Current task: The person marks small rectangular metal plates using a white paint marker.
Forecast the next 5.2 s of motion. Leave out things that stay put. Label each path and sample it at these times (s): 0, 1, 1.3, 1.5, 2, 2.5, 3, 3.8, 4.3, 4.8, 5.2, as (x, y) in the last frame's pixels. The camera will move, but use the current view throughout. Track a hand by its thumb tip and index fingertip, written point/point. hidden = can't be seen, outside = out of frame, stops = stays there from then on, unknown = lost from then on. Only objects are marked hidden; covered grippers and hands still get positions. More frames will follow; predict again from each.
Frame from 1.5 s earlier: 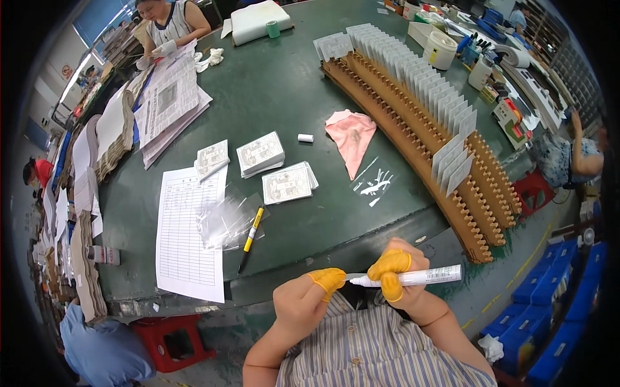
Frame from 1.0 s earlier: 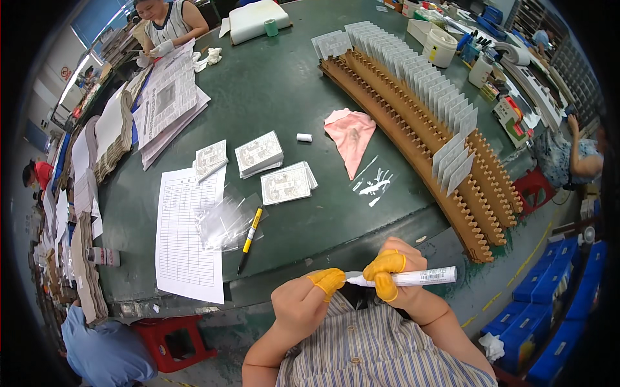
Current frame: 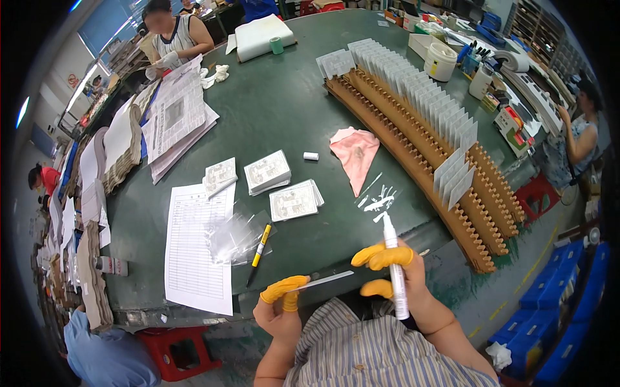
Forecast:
white paint marker: (395, 267) (426, 280) (415, 291) (415, 290) (418, 285) (416, 285) (414, 288) (430, 280) (422, 292) (416, 305) (416, 299)
small rectangular metal plate: (324, 281) (341, 289) (340, 288) (343, 288) (344, 291) (343, 291) (343, 292) (342, 299) stops
left hand: (292, 287)/(290, 280) (338, 294)/(336, 286) (337, 296)/(334, 290) (339, 296)/(337, 290) (338, 298)/(337, 290) (338, 297)/(335, 290) (338, 300)/(336, 292) (346, 303)/(341, 293) (342, 303)/(341, 290) (339, 305)/(342, 294) (335, 306)/(340, 295)
right hand: (359, 289)/(374, 266) (390, 285)/(388, 277) (372, 295)/(377, 289) (372, 297)/(378, 289) (376, 286)/(379, 284) (373, 289)/(377, 286) (370, 291)/(376, 287) (395, 287)/(394, 279) (379, 299)/(385, 289) (371, 305)/(376, 294) (374, 297)/(382, 289)

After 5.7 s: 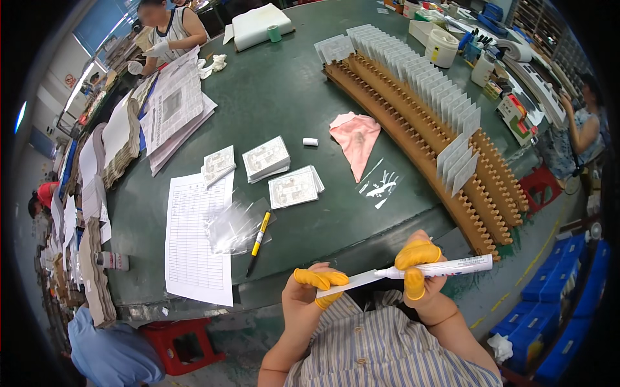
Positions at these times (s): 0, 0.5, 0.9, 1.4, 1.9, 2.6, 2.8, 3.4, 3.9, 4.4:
white paint marker: (436, 268) (447, 266) (441, 265) (419, 218) (413, 219) (409, 220) (409, 217) (406, 215) (407, 218) (412, 217)
small rectangular metal plate: (349, 283) (327, 283) (295, 274) (276, 156) (320, 47) (344, 47) (339, 52) stops
left hand: (339, 289)/(327, 273) (320, 280)/(314, 266) (286, 274)/(292, 263) (257, 153)/(252, 137) (321, 39)/(316, 33) (332, 50)/(337, 35) (326, 51)/(327, 39) (333, 42)/(328, 36) (325, 58)/(319, 43) (282, 206)/(282, 184)
right hand: (393, 270)/(398, 264) (417, 270)/(416, 259) (413, 269)/(411, 256) (403, 213)/(396, 210) (394, 215)/(388, 214) (390, 218)/(385, 214) (388, 214)/(383, 212) (386, 214)/(380, 211) (386, 216)/(380, 213) (392, 215)/(386, 213)

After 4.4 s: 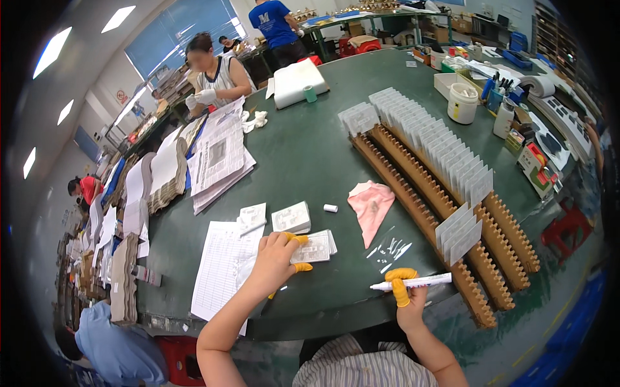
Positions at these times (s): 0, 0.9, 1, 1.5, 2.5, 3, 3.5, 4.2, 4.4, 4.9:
white paint marker: (413, 283) (390, 300) (375, 305) (384, 311) (391, 332) (391, 333) (420, 322) (393, 331) (385, 336) (422, 337)
small rectangular metal plate: (310, 249) (324, 290) (337, 306) (343, 313) (343, 314) (351, 325) (357, 331) stops
left hand: (301, 262)/(303, 243) (309, 294)/(312, 289) (323, 318)/(330, 312) (315, 314)/(317, 295) (308, 317)/(295, 292) (331, 329)/(328, 318) (343, 334)/(338, 323) (344, 332)/(332, 318) (353, 337)/(350, 323) (351, 336)/(355, 327)
right hand: (393, 280)/(390, 277) (373, 298)/(380, 284) (350, 313)/(365, 293) (357, 312)/(372, 299) (369, 322)/(380, 322) (370, 330)/(380, 325) (417, 329)/(404, 302) (363, 337)/(373, 320) (358, 342)/(364, 328) (389, 337)/(389, 328)

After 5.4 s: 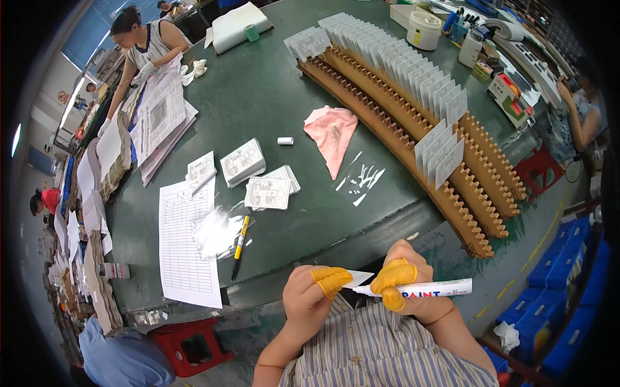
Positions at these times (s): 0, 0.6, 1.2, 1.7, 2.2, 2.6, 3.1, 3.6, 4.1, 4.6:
white paint marker: (415, 289) (413, 290) (415, 288) (425, 281) (416, 276) (409, 275) (399, 280) (395, 283) (390, 287) (379, 296)
small rectangular metal plate: (352, 279) (352, 279) (347, 278) (331, 283) (305, 260) (314, 260) (318, 264) (319, 264) (312, 262) (303, 256)
left hand: (338, 286)/(343, 275) (336, 285)/(342, 276) (337, 282)/(338, 274) (323, 278)/(322, 267) (298, 262)/(303, 253) (304, 262)/(310, 252) (304, 266)/(313, 256) (306, 266)/(315, 258) (299, 267)/(309, 258) (290, 258)/(295, 247)
right hand: (371, 293)/(380, 285) (373, 293)/(379, 286) (374, 297)/(381, 286) (393, 280)/(396, 276) (379, 278)/(380, 269) (373, 279)/(377, 262) (358, 286)/(367, 264) unknown

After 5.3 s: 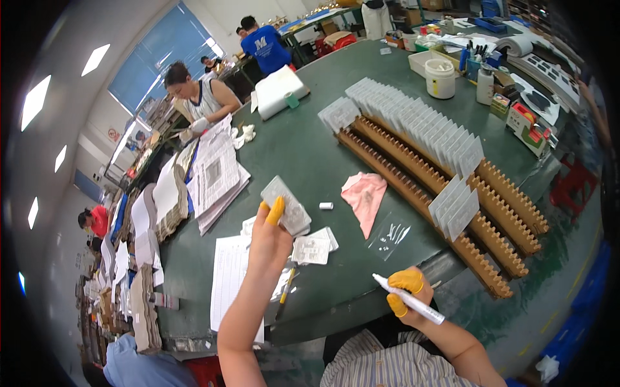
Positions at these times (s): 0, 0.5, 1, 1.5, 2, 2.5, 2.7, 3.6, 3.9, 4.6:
white paint marker: (410, 299) (402, 300) (403, 301) (408, 339) outside outside outside (368, 278) (370, 283) (400, 299)
small rectangular metal plate: (287, 205) (340, 112) (347, 115) (338, 119) stops
small rectangular metal plate: (311, 251) (311, 251) (311, 251) (311, 251) (310, 253) (310, 254) (312, 252) (324, 290) (326, 298) (348, 298)
left hand: (274, 204)/(278, 193) (333, 106)/(329, 101) (346, 115)/(341, 107) (315, 166)/(310, 152) (308, 258)/(307, 238) (315, 263)/(307, 238) (314, 262)/(306, 238) (316, 290)/(310, 267) (308, 308)/(303, 278) (270, 294)/(254, 279)
right hand: (385, 293)/(391, 287) (377, 294)/(384, 284) (379, 295)/(386, 284) (421, 314)/(398, 297) (363, 344)/(336, 330) (361, 357)/(327, 346) (363, 363)/(326, 354) (342, 284)/(352, 267) (341, 289)/(354, 274) (389, 292)/(388, 293)

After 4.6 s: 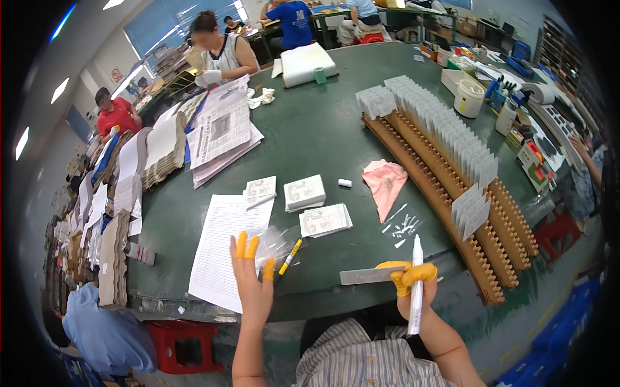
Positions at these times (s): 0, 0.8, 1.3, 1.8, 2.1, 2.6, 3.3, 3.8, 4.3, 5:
white paint marker: (417, 284) (421, 304) (448, 308) (425, 326) (423, 325) (426, 319) (435, 312) (431, 312) (422, 309) (433, 292)
small rectangular metal plate: (370, 276) (371, 301) (372, 303) (372, 301) (371, 301) (362, 303) (360, 304) (348, 288) (344, 281) (355, 217)
left hand: (270, 263)/(257, 243) (364, 306)/(359, 294) (360, 307)/(359, 299) (362, 306)/(364, 299) (362, 306)/(363, 300) (350, 307)/(350, 299) (354, 302)/(351, 289) (337, 289)/(344, 280) (334, 285)/(340, 276) (345, 222)/(345, 208)
right hand: (408, 276)/(405, 277) (395, 311)/(407, 296) (422, 312)/(415, 303) (389, 321)/(393, 312) (388, 321)/(392, 312) (394, 310)/(396, 308) (411, 310)/(409, 304) (401, 310)/(403, 301) (390, 311)/(395, 295) (414, 285)/(418, 274)

